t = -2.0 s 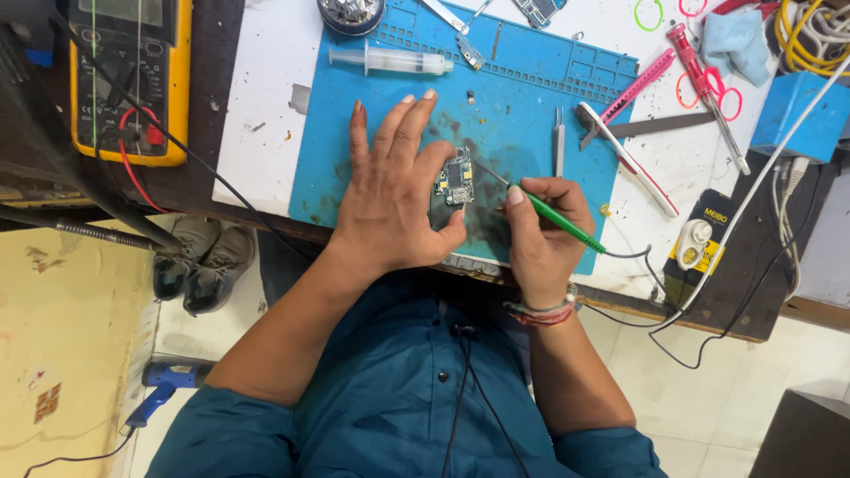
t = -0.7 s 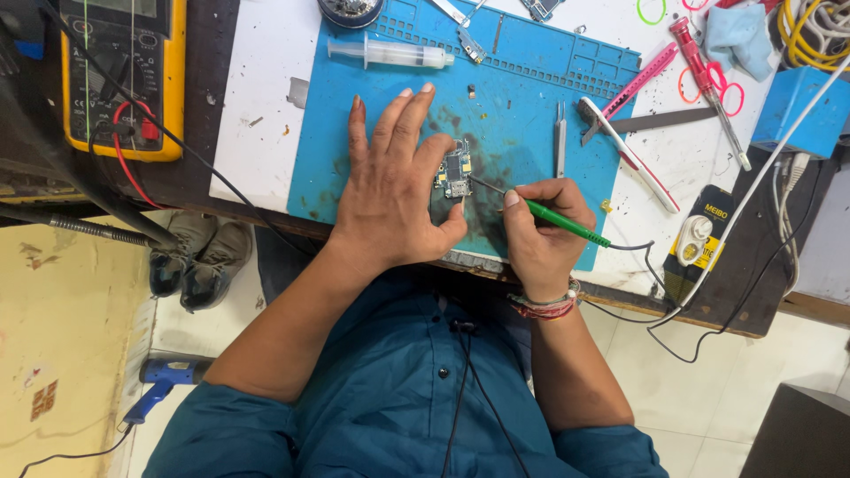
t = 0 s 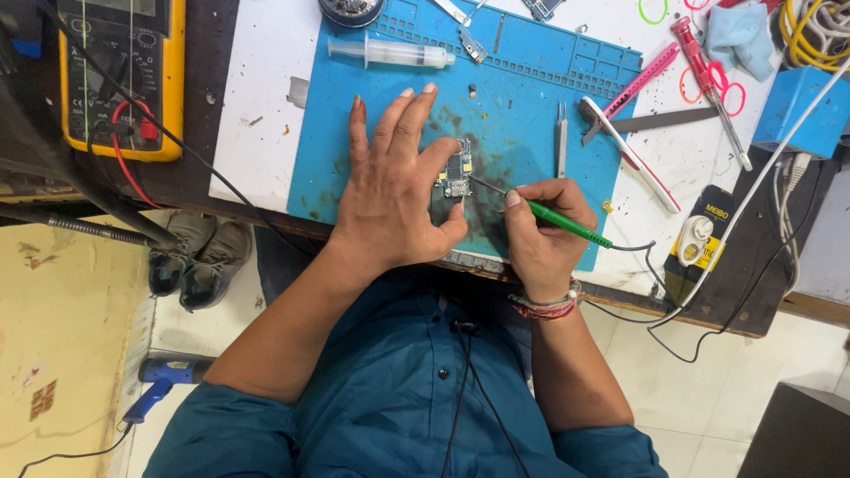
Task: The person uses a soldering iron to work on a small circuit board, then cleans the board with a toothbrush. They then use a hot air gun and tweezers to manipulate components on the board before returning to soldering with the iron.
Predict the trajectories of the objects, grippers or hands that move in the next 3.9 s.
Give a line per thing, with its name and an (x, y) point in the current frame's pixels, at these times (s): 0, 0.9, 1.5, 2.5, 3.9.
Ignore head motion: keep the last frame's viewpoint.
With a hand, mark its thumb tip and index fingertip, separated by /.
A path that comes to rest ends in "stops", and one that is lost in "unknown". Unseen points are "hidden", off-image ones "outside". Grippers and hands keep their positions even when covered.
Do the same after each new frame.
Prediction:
left hand: (458, 210)/(450, 152) (458, 210)/(454, 152) (461, 203)/(450, 142) (457, 197)/(441, 146) (454, 198)/(449, 171)

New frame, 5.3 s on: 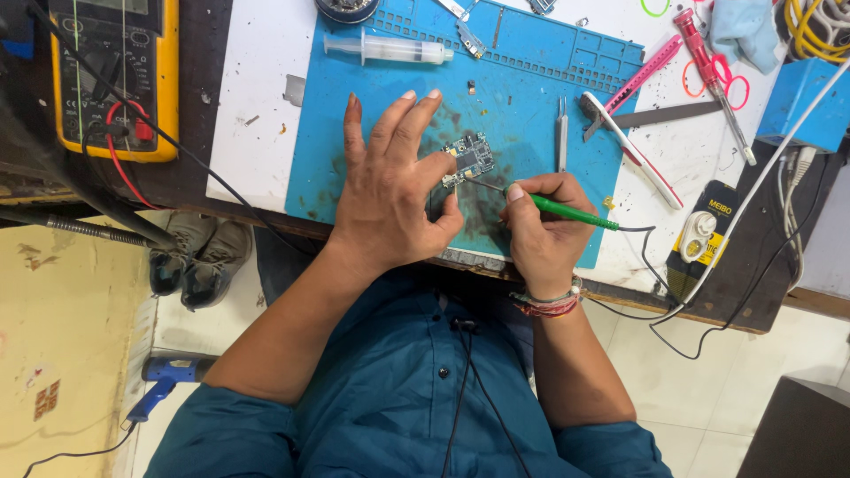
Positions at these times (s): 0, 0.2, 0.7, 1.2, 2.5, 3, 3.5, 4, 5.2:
green soldering iron: (550, 206) (549, 206) (549, 211) (549, 212) (539, 223) (510, 246) (515, 244) (510, 245) (504, 249)
right hand: (519, 188)/(522, 190) (519, 188)/(522, 190) (517, 189)/(522, 192) (516, 190)/(521, 193) (506, 197)/(515, 201) (485, 215)/(495, 215) (489, 216)/(500, 214) (487, 216)/(497, 216) (483, 219)/(495, 220)

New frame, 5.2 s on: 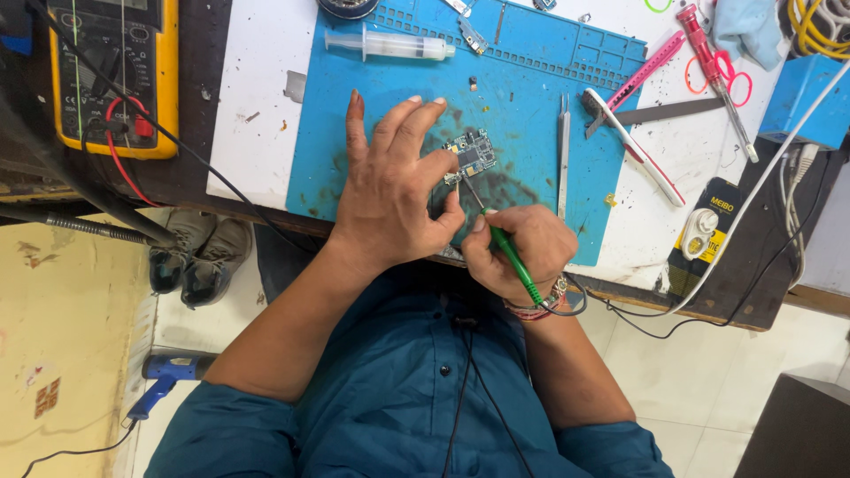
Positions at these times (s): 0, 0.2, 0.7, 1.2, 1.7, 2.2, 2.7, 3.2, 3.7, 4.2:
green soldering iron: (505, 247) (503, 247) (515, 239) (509, 243) (517, 240) (527, 233) (533, 231) (531, 230) (520, 237) (511, 242)
right hand: (484, 217)/(496, 218) (483, 218)/(493, 216) (487, 208)/(504, 214) (484, 212)/(498, 216) (489, 208)/(504, 213) (501, 201)/(514, 207) (506, 203)/(518, 207) (502, 201)/(516, 207) (493, 206)/(511, 214) (488, 215)/(505, 219)

